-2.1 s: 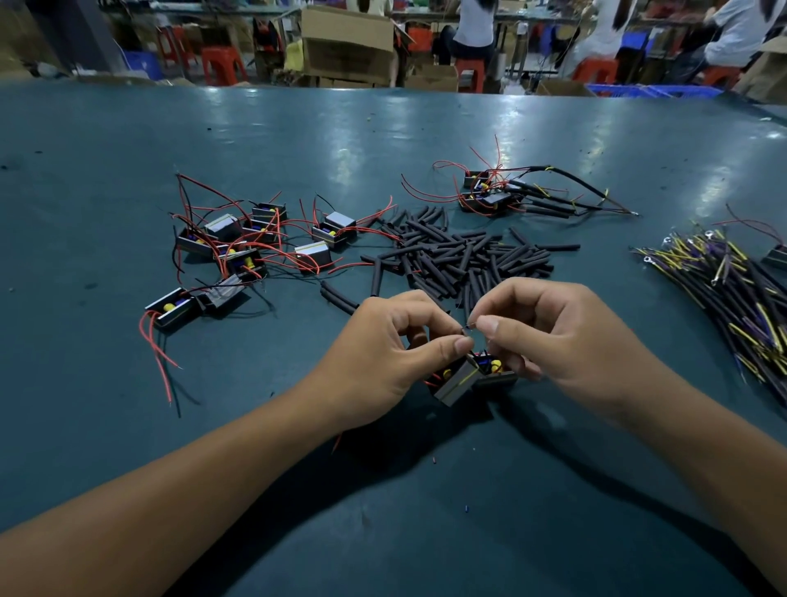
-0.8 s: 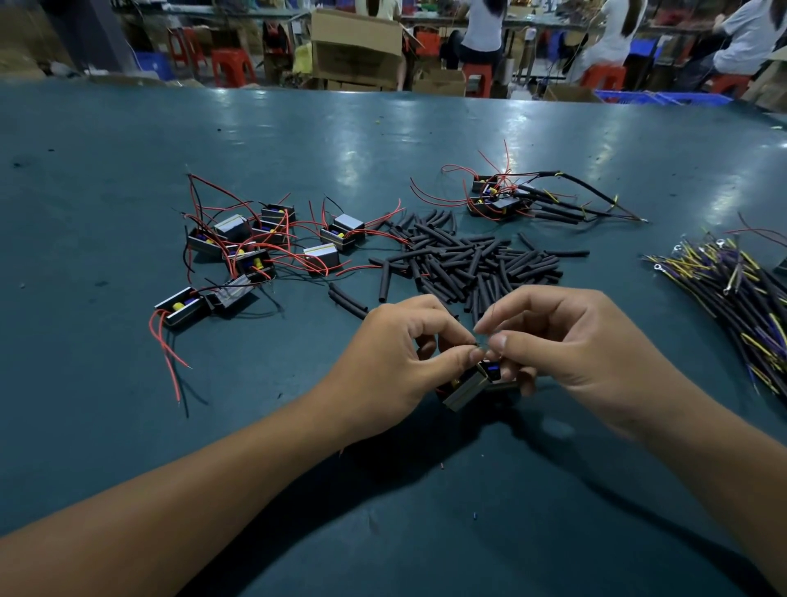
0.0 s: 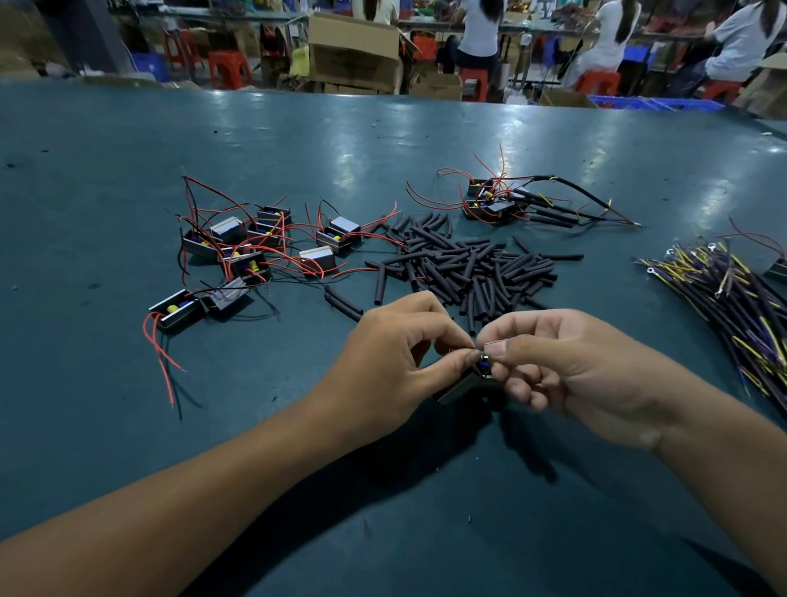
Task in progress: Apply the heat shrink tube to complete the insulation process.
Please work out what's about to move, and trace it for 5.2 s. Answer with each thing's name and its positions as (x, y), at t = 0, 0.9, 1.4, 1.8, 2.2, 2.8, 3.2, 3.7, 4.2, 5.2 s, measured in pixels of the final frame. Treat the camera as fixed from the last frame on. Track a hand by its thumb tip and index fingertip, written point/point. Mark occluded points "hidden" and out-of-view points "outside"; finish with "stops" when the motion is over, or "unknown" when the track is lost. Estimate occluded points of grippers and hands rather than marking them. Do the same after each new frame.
black module with red wires: (457, 386) hidden hidden hidden (434, 362) hidden hidden hidden hidden hidden
left hand: (472, 354)/(471, 353) (471, 356)/(465, 356) (466, 350)/(462, 352) (465, 345)/(457, 351) (464, 350)/(458, 352) (467, 359)/(463, 359) (465, 357)/(461, 359) (473, 372)/(465, 371) stops
right hand: (481, 356)/(481, 354) (483, 354)/(471, 369) (483, 354)/(474, 366) (480, 363)/(476, 374) (476, 351)/(482, 360) (508, 302)/(512, 341) (478, 341)/(500, 371) (487, 357)/(507, 367) (487, 345)/(499, 379) (497, 351)/(498, 361)

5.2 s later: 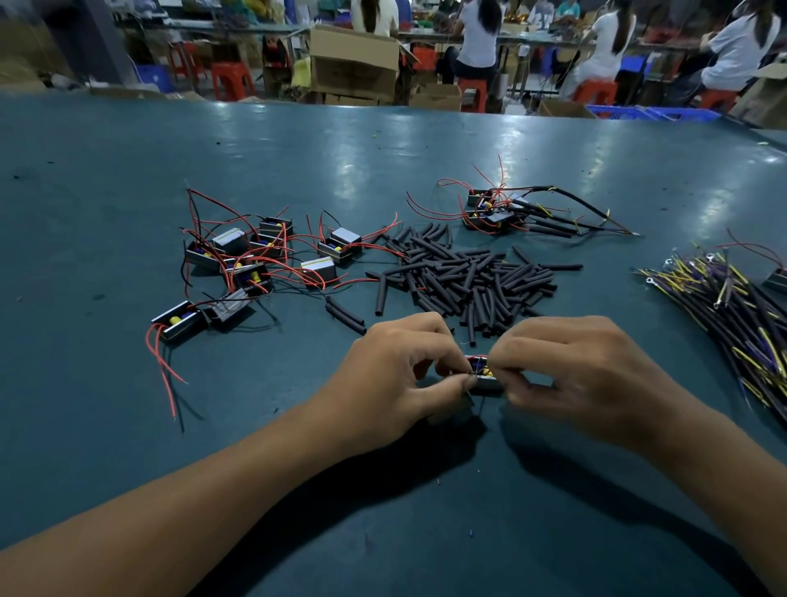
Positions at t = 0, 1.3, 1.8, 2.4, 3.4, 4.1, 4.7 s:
black module with red wires: hidden (433, 384) (434, 383) (434, 384) (454, 412) stops
left hand: (473, 380)/(465, 378) (468, 377)/(457, 378) (466, 377)/(458, 379) (467, 382)/(462, 379) (474, 388)/(467, 397) (471, 382)/(466, 387) (474, 385)/(467, 390)
right hand: (497, 363)/(499, 373) (482, 383)/(495, 394) (486, 379)/(499, 387) (482, 382)/(493, 389) (478, 394)/(503, 402) (491, 375)/(495, 401) (496, 381)/(505, 395)

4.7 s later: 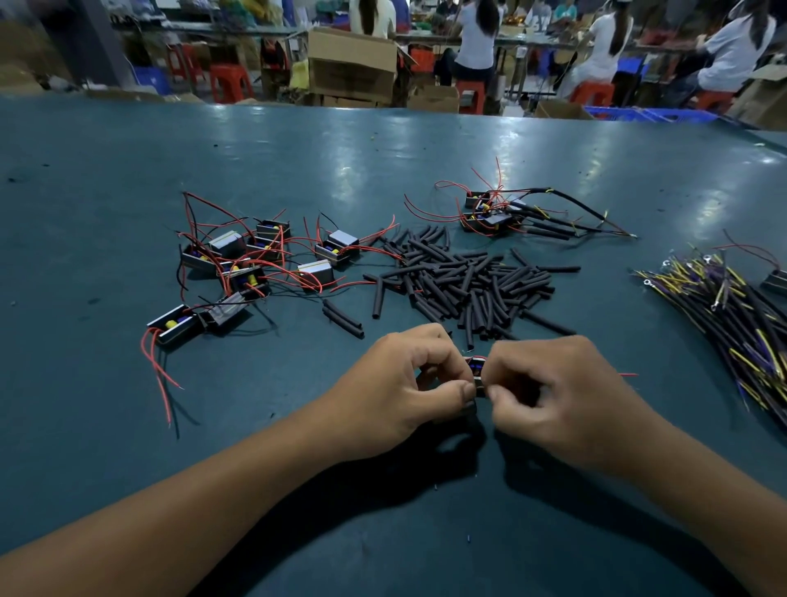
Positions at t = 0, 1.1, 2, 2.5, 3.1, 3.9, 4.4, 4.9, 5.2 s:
black module with red wires: (455, 412) (456, 419) (461, 414) (460, 417) (464, 414) (462, 414) (466, 420) (464, 426) (464, 427)
black module with red wires: (477, 374) (480, 374) (491, 379) (489, 383) (492, 374) (489, 375) (491, 376) (492, 384) (491, 387)
left hand: (472, 389)/(464, 393) (475, 395)/(469, 401) (480, 384)/(476, 377) (483, 383)/(478, 378) (486, 386)/(486, 380) (476, 385)/(473, 379) (478, 386)/(475, 379) (479, 389)/(479, 383) (479, 390)/(479, 385)
right hand: (494, 385)/(503, 399) (491, 382)/(507, 397) (481, 337)/(503, 378) (486, 368)/(496, 385) (482, 347)/(504, 386) (490, 356)/(500, 378) (491, 365)/(484, 357) (495, 371)/(491, 366) (493, 377)/(488, 369)

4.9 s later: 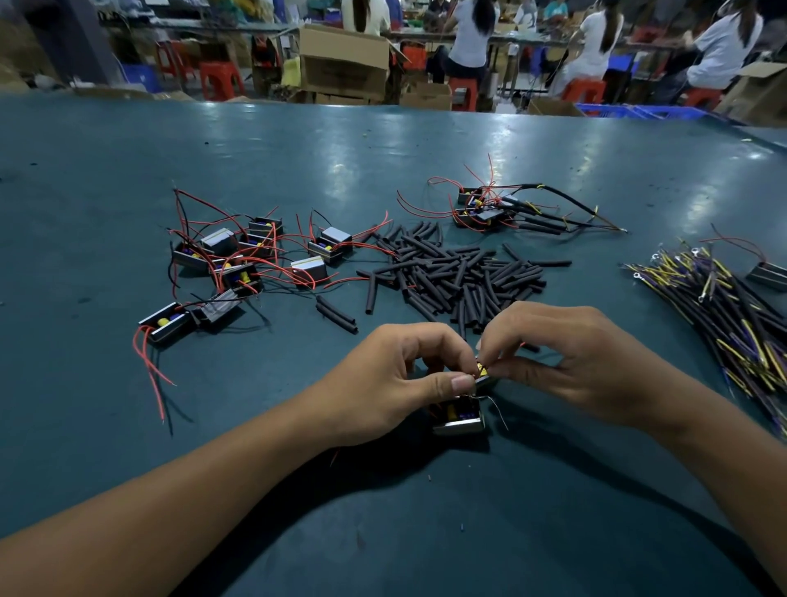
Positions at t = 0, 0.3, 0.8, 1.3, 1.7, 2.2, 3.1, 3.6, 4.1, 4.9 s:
black module with red wires: (457, 417) (457, 418) (454, 413) (454, 411) (452, 412) (445, 412) (443, 407) (441, 412) (439, 421) (442, 409)
black module with red wires: (484, 375) (484, 379) (480, 376) (484, 370) (477, 377) (474, 376) (470, 374) (472, 378) (471, 382) (450, 368)
left hand: (472, 381)/(472, 375) (472, 381)/(472, 377) (475, 371)/(471, 369) (472, 372)/(471, 371) (473, 373)/(472, 370) (468, 363)/(463, 368) (473, 369)/(469, 368) stops
right hand: (487, 363)/(483, 358) (485, 368)/(480, 361) (482, 359)/(491, 374) (495, 355)/(485, 346) (481, 361)/(486, 374) (480, 360)/(486, 366) (473, 368)/(481, 376) (487, 369)/(484, 368) (482, 364)/(472, 369) (470, 359)/(475, 379)

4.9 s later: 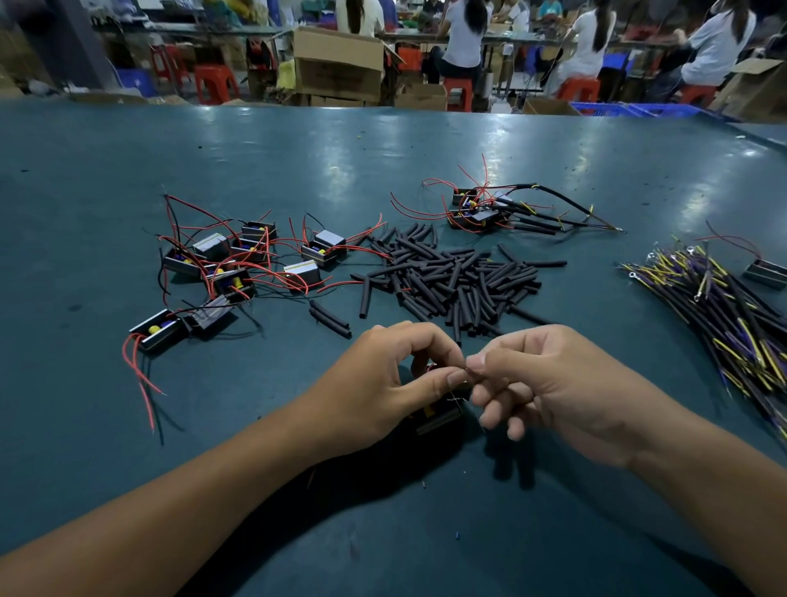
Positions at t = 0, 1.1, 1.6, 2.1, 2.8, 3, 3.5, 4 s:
black module with red wires: (435, 415) (436, 411) (434, 417) (434, 415) (433, 424) (433, 431) (433, 424) (429, 419)
black module with red wires: (443, 373) (454, 383) (459, 384) (439, 371) (431, 376) (429, 377) (429, 374) (430, 370)
right hand: (463, 363)/(468, 384) (465, 369)/(471, 374) (475, 370)/(470, 371) (463, 351)/(471, 392) (481, 377)/(480, 389) (484, 370)/(473, 376) (481, 370)/(472, 373) (460, 365)/(477, 396)

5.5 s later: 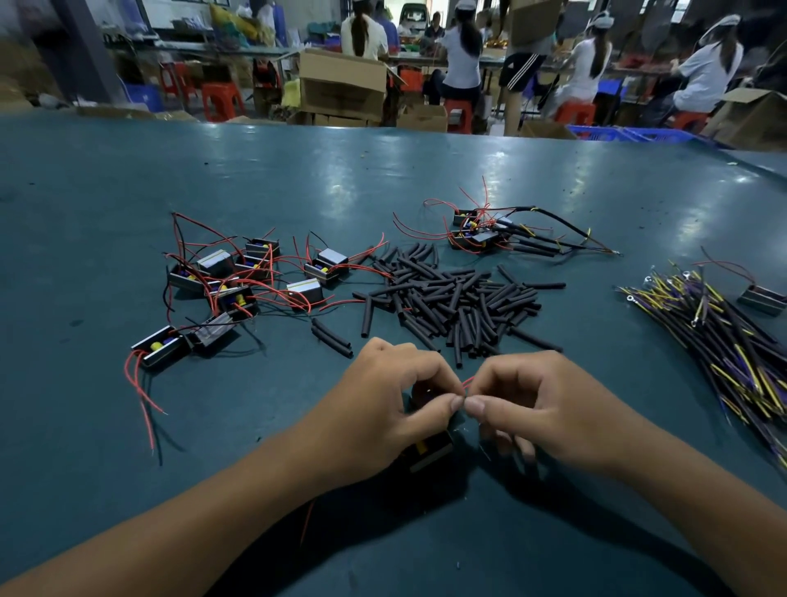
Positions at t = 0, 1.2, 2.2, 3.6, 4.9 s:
black module with red wires: (428, 450) (431, 449) (426, 443) (401, 409) (406, 410)
black module with red wires: (428, 394) (422, 402) (422, 391) (473, 400) (469, 408)
left hand: (461, 398)/(460, 402) (461, 404)/(458, 401) (455, 393)/(455, 391) (412, 414)/(407, 369) (415, 381)/(407, 375)
right hand: (466, 399)/(475, 414) (478, 387)/(480, 394) (479, 368)/(485, 384) (473, 404)/(472, 372) (432, 404)/(442, 403)

